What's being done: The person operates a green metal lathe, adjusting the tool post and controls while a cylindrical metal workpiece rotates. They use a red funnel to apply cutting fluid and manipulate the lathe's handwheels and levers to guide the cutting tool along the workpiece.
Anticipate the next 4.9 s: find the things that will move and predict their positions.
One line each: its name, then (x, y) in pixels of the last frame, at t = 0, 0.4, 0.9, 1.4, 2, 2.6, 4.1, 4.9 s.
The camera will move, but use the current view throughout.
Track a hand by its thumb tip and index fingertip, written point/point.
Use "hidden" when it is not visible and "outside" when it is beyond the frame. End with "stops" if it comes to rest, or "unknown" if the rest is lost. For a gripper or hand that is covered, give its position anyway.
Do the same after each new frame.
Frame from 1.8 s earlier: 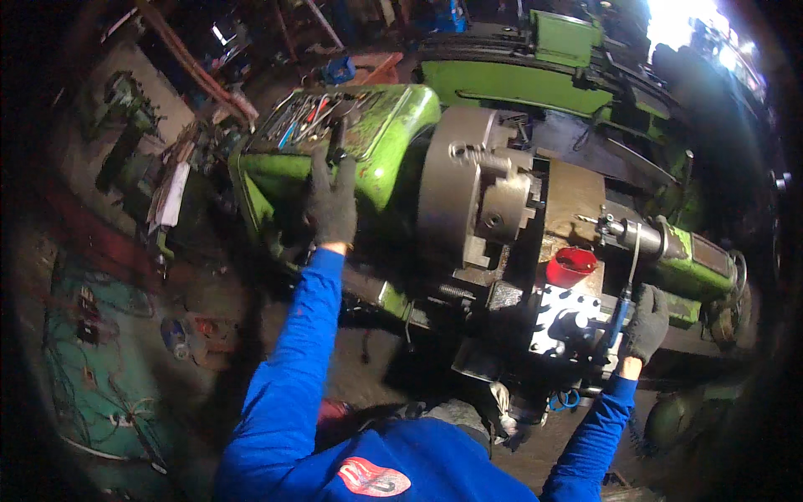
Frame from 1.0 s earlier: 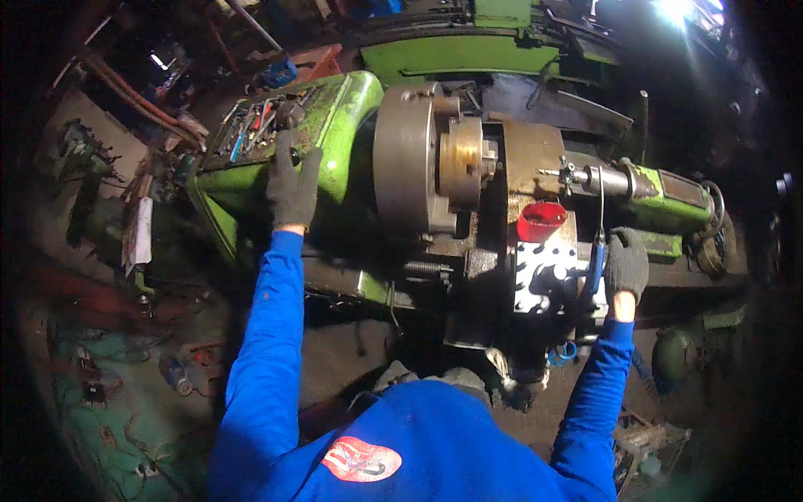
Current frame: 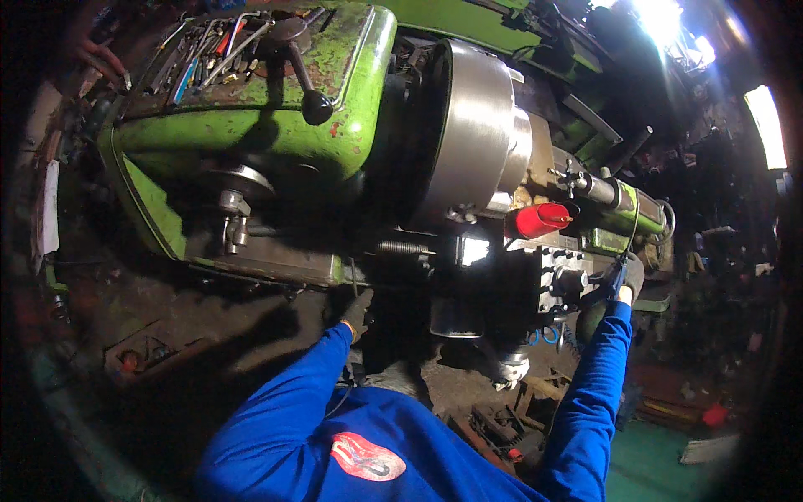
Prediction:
chuck key with long silver handle: hidden hidden hidden hidden hidden (161, 230) (617, 143) (577, 126)
blue air blow gun: (619, 277) (611, 265) (612, 252) (616, 260) (605, 268) (604, 276) stops
gear lever with black knob: (305, 80) (305, 80) (254, 78) stops
left hand: (369, 291)/(371, 295) (366, 249)/(350, 216) (269, 108)/(263, 95) (292, 292)/(290, 281) (289, 286)/(286, 281) (238, 318)/(221, 298) (512, 171)/(503, 140) (506, 141)/(512, 90)
right hand: (620, 255)/(623, 252) (615, 248)/(616, 245) (618, 239)/(619, 238) (619, 245)/(619, 244) (615, 250)/(615, 247) (672, 236)/(680, 224) (630, 204)/(639, 193) (588, 157)/(589, 157)

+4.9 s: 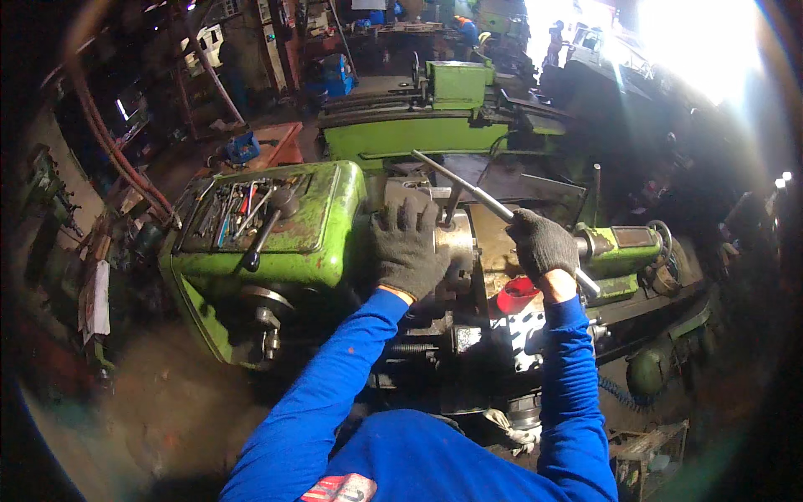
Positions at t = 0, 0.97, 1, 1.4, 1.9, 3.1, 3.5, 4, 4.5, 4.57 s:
chuck key with long silver handle: (497, 208) (496, 239) (500, 238) (511, 210) (511, 209) (404, 166) (375, 172) (367, 172) (414, 182) (431, 180)
large round lathe chuck: (427, 241) (428, 261) stops
left hand: (444, 243)/(433, 204) (444, 192)/(440, 189) (445, 192)/(441, 188) (465, 192)/(461, 178) (470, 193)/(460, 176) (471, 194)/(451, 173) (462, 200)/(447, 168) (468, 202)/(450, 170) (471, 196)/(449, 158) (474, 193)/(455, 154)
right hand: (512, 229)/(519, 228) (544, 318)/(550, 284) (548, 308)/(554, 279) (558, 247)/(566, 232) (561, 243)/(570, 233) (504, 251)/(504, 241) (471, 298)/(480, 293) (487, 291)/(499, 296) (480, 262)/(483, 263) (477, 261)/(480, 261)

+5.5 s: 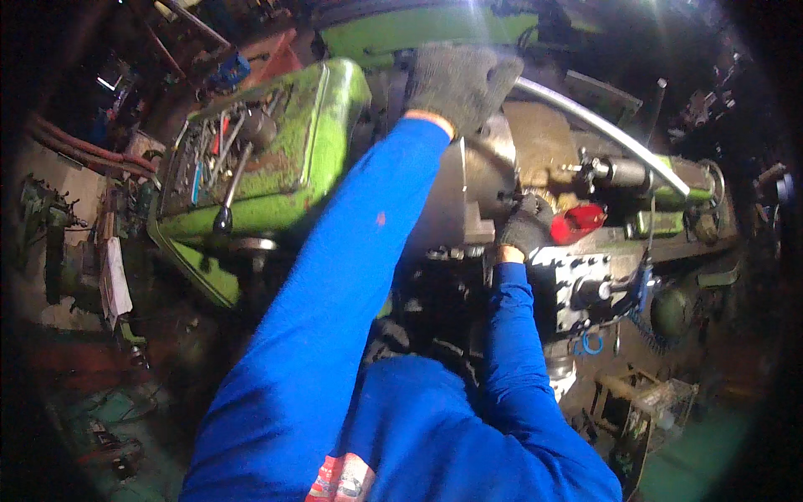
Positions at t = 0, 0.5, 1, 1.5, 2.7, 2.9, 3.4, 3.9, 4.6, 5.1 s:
chuck key with long silver handle: (583, 113) (585, 116) (596, 124) (584, 114) (587, 119) (578, 112) (578, 109) (580, 109) (581, 109) (576, 104)
left hand: (516, 71)/(492, 73) (514, 58)/(483, 72) (518, 70)/(486, 74) (520, 72)/(491, 79) (535, 99)/(495, 80) (530, 97)/(492, 75) (524, 96)/(489, 77) (519, 89)/(482, 77) (515, 92)/(480, 78) (507, 86)/(476, 76)
right hand: (529, 195)/(527, 197) (504, 251)/(513, 246) (500, 256)/(506, 249) (502, 274)/(509, 265) (500, 261)/(509, 250) (503, 266)/(513, 251) (500, 263)/(510, 252) (489, 262)/(496, 255) (491, 275)/(497, 262) (474, 296)/(481, 280)

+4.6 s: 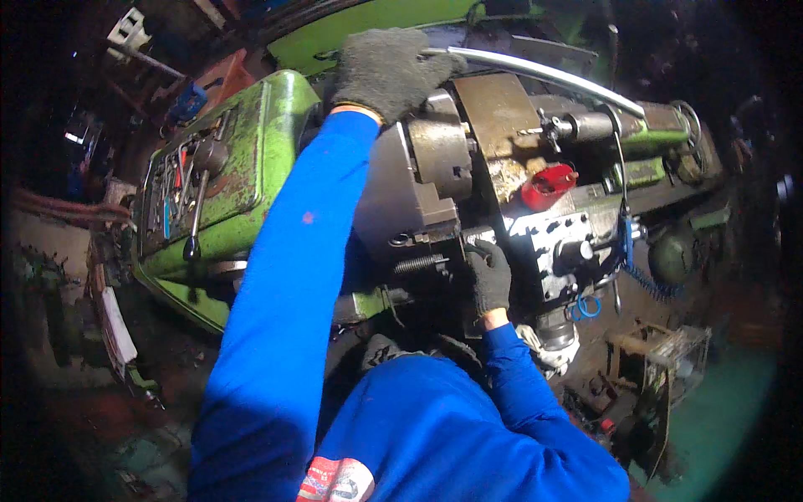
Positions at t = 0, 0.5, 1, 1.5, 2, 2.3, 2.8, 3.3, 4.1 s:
chuck key with long silver handle: (527, 67) (521, 64) (522, 62) (472, 60) (536, 78) (529, 60) stops
small metal bushing: hidden (461, 269) (440, 286) (409, 325) (436, 299) (450, 286) (468, 268) (481, 315) hidden
left hand: (453, 63)/(415, 58) (442, 60)/(411, 56) (446, 62)/(408, 54) (441, 57)/(412, 53) (439, 57)/(411, 54) (449, 58)/(413, 55) (465, 61)/(429, 52) (471, 58)/(438, 47) (449, 60)/(415, 58)
right hand: (470, 255)/(474, 241) (452, 280)/(458, 263) (431, 302)/(429, 279) (405, 346)/(394, 319) (452, 277)/(450, 259) (467, 255)/(472, 233) (483, 253)/(486, 242) (499, 309)/(477, 310) (464, 297)/(470, 269)

